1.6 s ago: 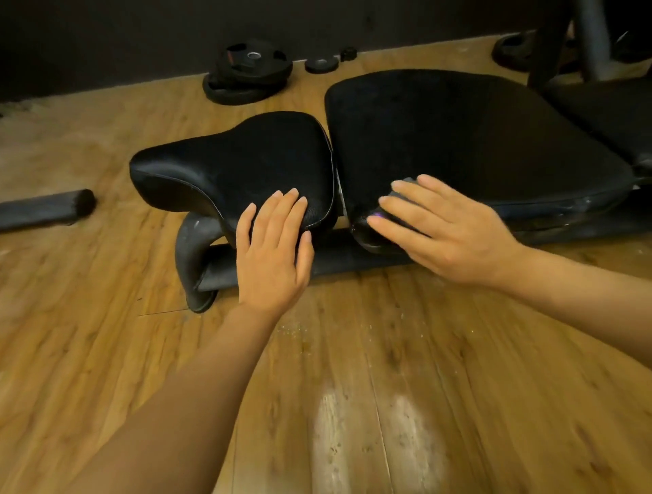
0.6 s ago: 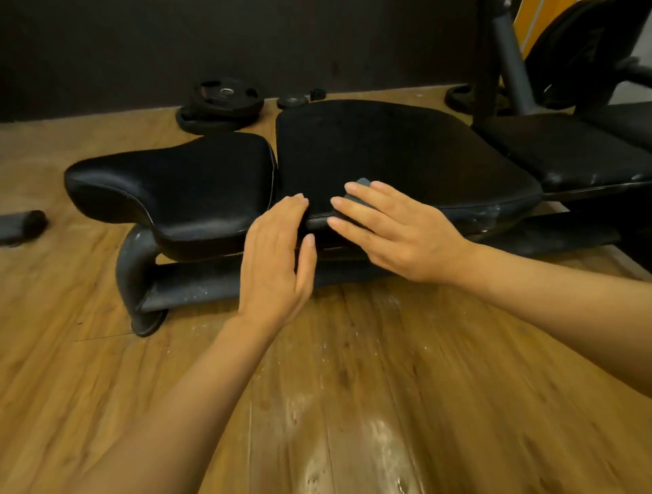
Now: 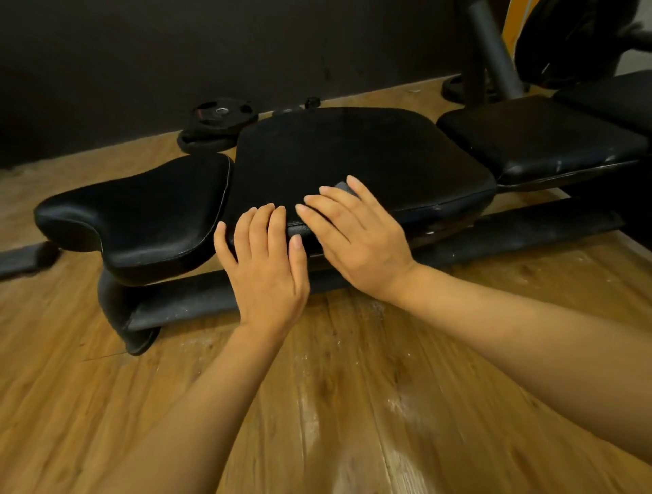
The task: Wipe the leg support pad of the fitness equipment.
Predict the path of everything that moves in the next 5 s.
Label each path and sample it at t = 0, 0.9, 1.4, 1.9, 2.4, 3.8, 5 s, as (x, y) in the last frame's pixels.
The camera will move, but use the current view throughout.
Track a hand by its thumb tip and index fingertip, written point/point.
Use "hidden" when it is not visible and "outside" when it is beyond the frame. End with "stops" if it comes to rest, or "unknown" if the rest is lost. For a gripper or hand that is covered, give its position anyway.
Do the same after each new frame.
dark blue-gray cleaning cloth with strap: (341, 196) (438, 178) (481, 174) (447, 222) (458, 216) (286, 241) (279, 226)
left hand: (288, 232)/(275, 209) (353, 220)/(339, 203) (352, 219)/(338, 202) (355, 224)/(341, 201) (323, 232)/(315, 200) (243, 257)/(242, 216) (195, 257)/(196, 230)
right hand: (320, 225)/(307, 200) (417, 211)/(407, 183) (484, 188)/(488, 157) (414, 250)/(432, 222) (432, 239)/(447, 218) (285, 265)/(252, 254) (285, 261)/(248, 232)

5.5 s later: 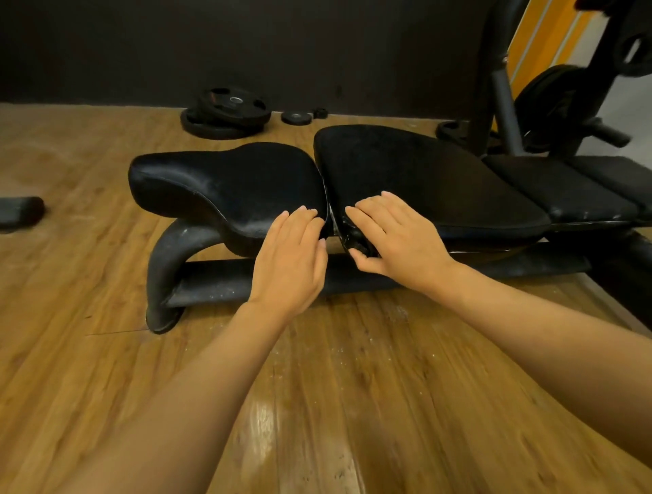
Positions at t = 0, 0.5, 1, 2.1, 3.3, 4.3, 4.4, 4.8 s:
dark blue-gray cleaning cloth with strap: (360, 240) (420, 246) (583, 259) (581, 222) (561, 200) (571, 210) (549, 207) (600, 204)
left hand: (321, 239)/(318, 222) (394, 237)/(388, 214) (548, 254)/(534, 227) (556, 227)/(542, 210) (542, 228)/(530, 214) stops
right hand: (353, 241)/(355, 203) (415, 244)/(407, 222) (570, 248)/(561, 232) (576, 213)/(570, 201) (553, 215)/(550, 199) (547, 222)/(566, 203) (538, 224)/(539, 206) (583, 217)/(595, 203)

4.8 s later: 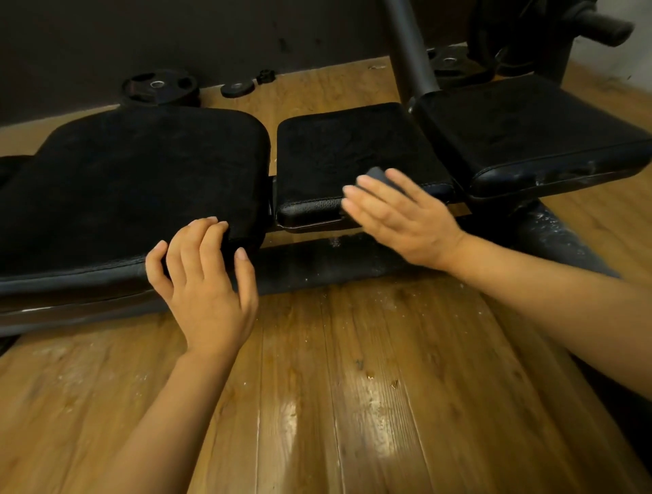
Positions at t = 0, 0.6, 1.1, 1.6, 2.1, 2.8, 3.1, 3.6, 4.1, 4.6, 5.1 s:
dark blue-gray cleaning cloth with strap: (378, 182) (346, 189) (468, 165) (532, 156) (506, 152) (620, 146) (581, 153) outside (554, 161) (507, 162) (464, 169)
left hand: (232, 245)/(214, 224) (282, 237)/(264, 210) (397, 200)/(387, 169) (412, 200)/(404, 169) (411, 200)/(403, 170) (410, 203)/(402, 172) (411, 202)/(400, 173) (409, 203)/(399, 174) (410, 203)/(401, 172) (412, 204)/(405, 171) (350, 220)/(337, 185)
right hand: (372, 203)/(350, 186) (349, 192)/(343, 169) (464, 176)/(465, 148) (534, 160)/(541, 133) (495, 168)/(532, 136) (603, 154)/(644, 138) (547, 161)/(602, 150) outside (502, 175)/(524, 142) (512, 152)/(504, 140) (454, 144)/(445, 140)

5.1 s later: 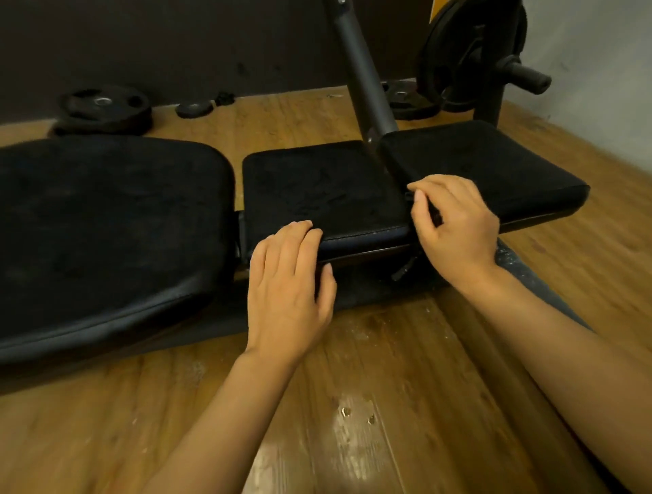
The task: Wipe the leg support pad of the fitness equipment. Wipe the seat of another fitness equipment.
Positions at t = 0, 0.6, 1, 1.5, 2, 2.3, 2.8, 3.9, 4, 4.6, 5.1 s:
dark blue-gray cleaning cloth with strap: (432, 212) (228, 273) outside hidden hidden hidden hidden hidden hidden hidden hidden
left hand: (325, 263)/(311, 228) (122, 346)/(112, 304) outside unknown
right hand: (422, 189)/(413, 183) (191, 264)/(197, 259) outside unknown

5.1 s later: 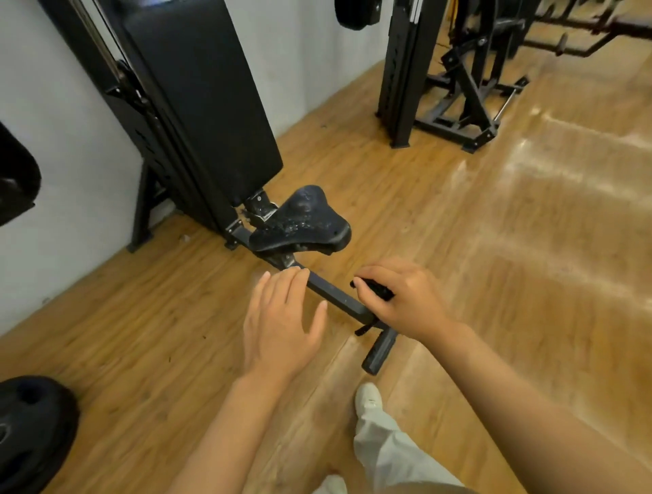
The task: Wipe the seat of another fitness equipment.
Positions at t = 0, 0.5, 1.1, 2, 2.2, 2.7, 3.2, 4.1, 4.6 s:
dark blue-gray cleaning cloth with strap: (378, 290) (359, 196) (299, 165) (265, 218) (258, 231) (253, 236) (261, 241) (256, 236) (266, 238)
left hand: (322, 300)/(306, 274) (317, 221)/(299, 211) (278, 184)/(266, 182) (257, 220)/(246, 224) (260, 235)/(250, 240) (259, 248)/(249, 252) stops
right hand: (358, 275)/(356, 275) (344, 187)/(343, 194) (286, 159)/(288, 166) (259, 218)/(262, 221) (257, 233)/(255, 230) (252, 235)/(254, 239) (260, 241)/(250, 242) (246, 238)/(252, 238) (271, 240)/(253, 238)

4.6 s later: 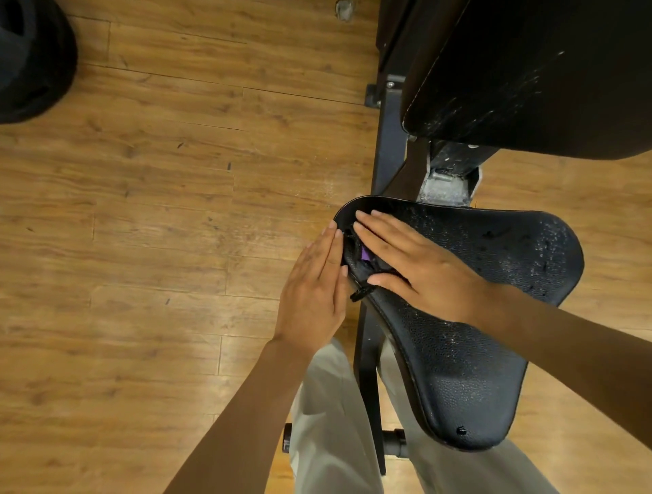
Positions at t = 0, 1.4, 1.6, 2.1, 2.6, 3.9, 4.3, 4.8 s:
dark blue-gray cleaning cloth with strap: (371, 256) (377, 220) (387, 254) (396, 254) (410, 245) (460, 251) (486, 209) (497, 247)
left hand: (340, 264)/(335, 230) (344, 266)/(333, 232) (349, 262)/(341, 227) (360, 260)/(352, 226) (366, 260)/(366, 226) (400, 264)/(387, 229) (416, 266)/(408, 231) (427, 265)/(416, 232)
right hand: (369, 274)/(358, 221) (378, 224)/(383, 196) (386, 260)/(388, 225) (400, 256)/(392, 225) (415, 251)/(405, 221) (462, 260)/(454, 231) (484, 218)/(480, 192) (499, 254)/(483, 226)

